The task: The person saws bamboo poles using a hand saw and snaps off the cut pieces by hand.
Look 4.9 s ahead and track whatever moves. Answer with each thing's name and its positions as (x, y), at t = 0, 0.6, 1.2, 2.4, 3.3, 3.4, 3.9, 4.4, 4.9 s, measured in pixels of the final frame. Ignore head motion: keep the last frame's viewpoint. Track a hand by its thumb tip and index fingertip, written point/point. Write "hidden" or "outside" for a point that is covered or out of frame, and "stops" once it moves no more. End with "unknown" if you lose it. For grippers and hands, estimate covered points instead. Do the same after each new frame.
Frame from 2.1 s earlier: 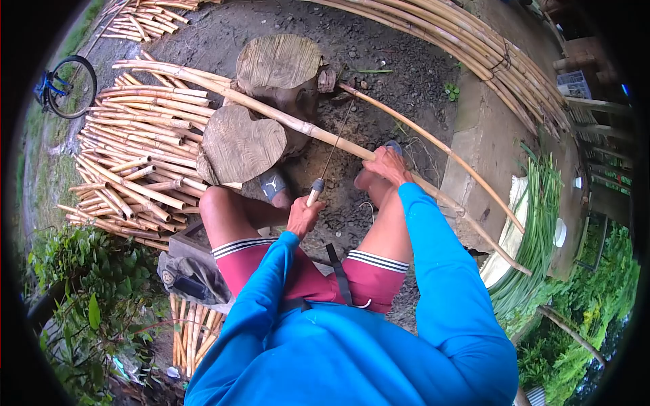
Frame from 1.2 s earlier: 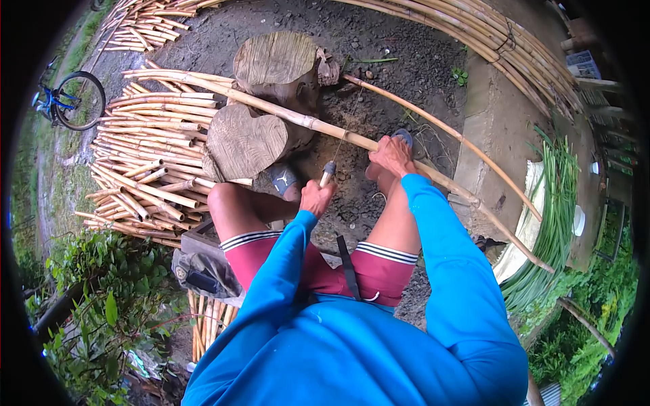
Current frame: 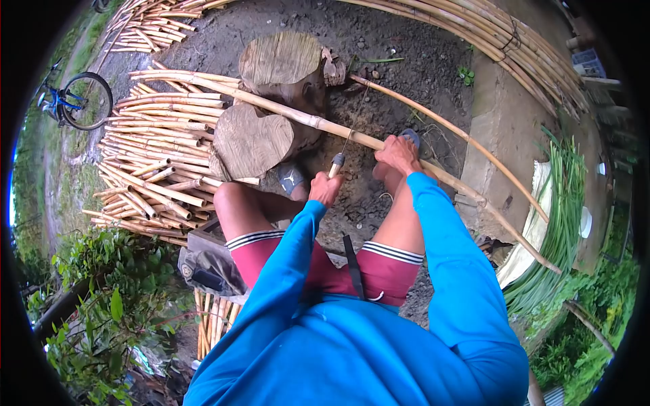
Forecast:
hand saw with wooden handle: (341, 152) (340, 155) (330, 173) (343, 150) (338, 166) (330, 185) (320, 188) (327, 186) (326, 186)
left hand: (342, 176)/(334, 185) (336, 185)/(330, 195) (333, 194)/(326, 199) (340, 185)/(332, 189) (340, 187)/(336, 196) (333, 207)/(326, 213) (320, 212)/(314, 220) (326, 207)/(321, 215) (328, 200)/(323, 208)

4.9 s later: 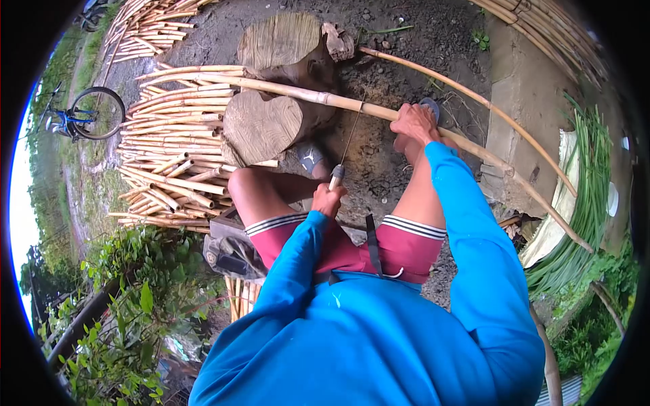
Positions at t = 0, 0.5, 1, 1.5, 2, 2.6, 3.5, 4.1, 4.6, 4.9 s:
hand saw with wooden handle: (341, 162) (342, 168) (352, 119) (351, 132) (355, 119) (340, 163) (356, 123) (341, 163) stops
left hand: (344, 177)/(340, 185) (343, 192)/(341, 195) (358, 146)/(351, 155) (351, 163)/(347, 173) (356, 146)/(352, 156) (344, 192)/(339, 201) (359, 150)/(353, 160) (343, 190)/(338, 198) (340, 200)/(335, 204) (340, 207)/(334, 214)

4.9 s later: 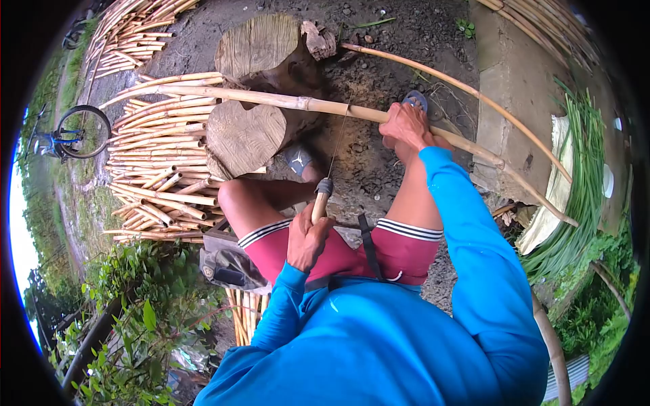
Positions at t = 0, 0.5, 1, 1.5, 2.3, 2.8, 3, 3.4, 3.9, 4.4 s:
hand saw with wooden handle: (329, 176) (329, 174) (309, 172) (339, 119) (325, 166) (320, 170) (330, 133) (341, 114) (339, 116) (342, 111)
left hand: (331, 218)/(325, 224) (332, 206)/(327, 211) (319, 224)/(318, 218) (341, 150)/(335, 159) (327, 197)/(323, 201) (325, 202)/(320, 206) (335, 166)/(330, 176) (344, 146)/(340, 155) (343, 150)/(339, 158) (345, 143)/(343, 152)

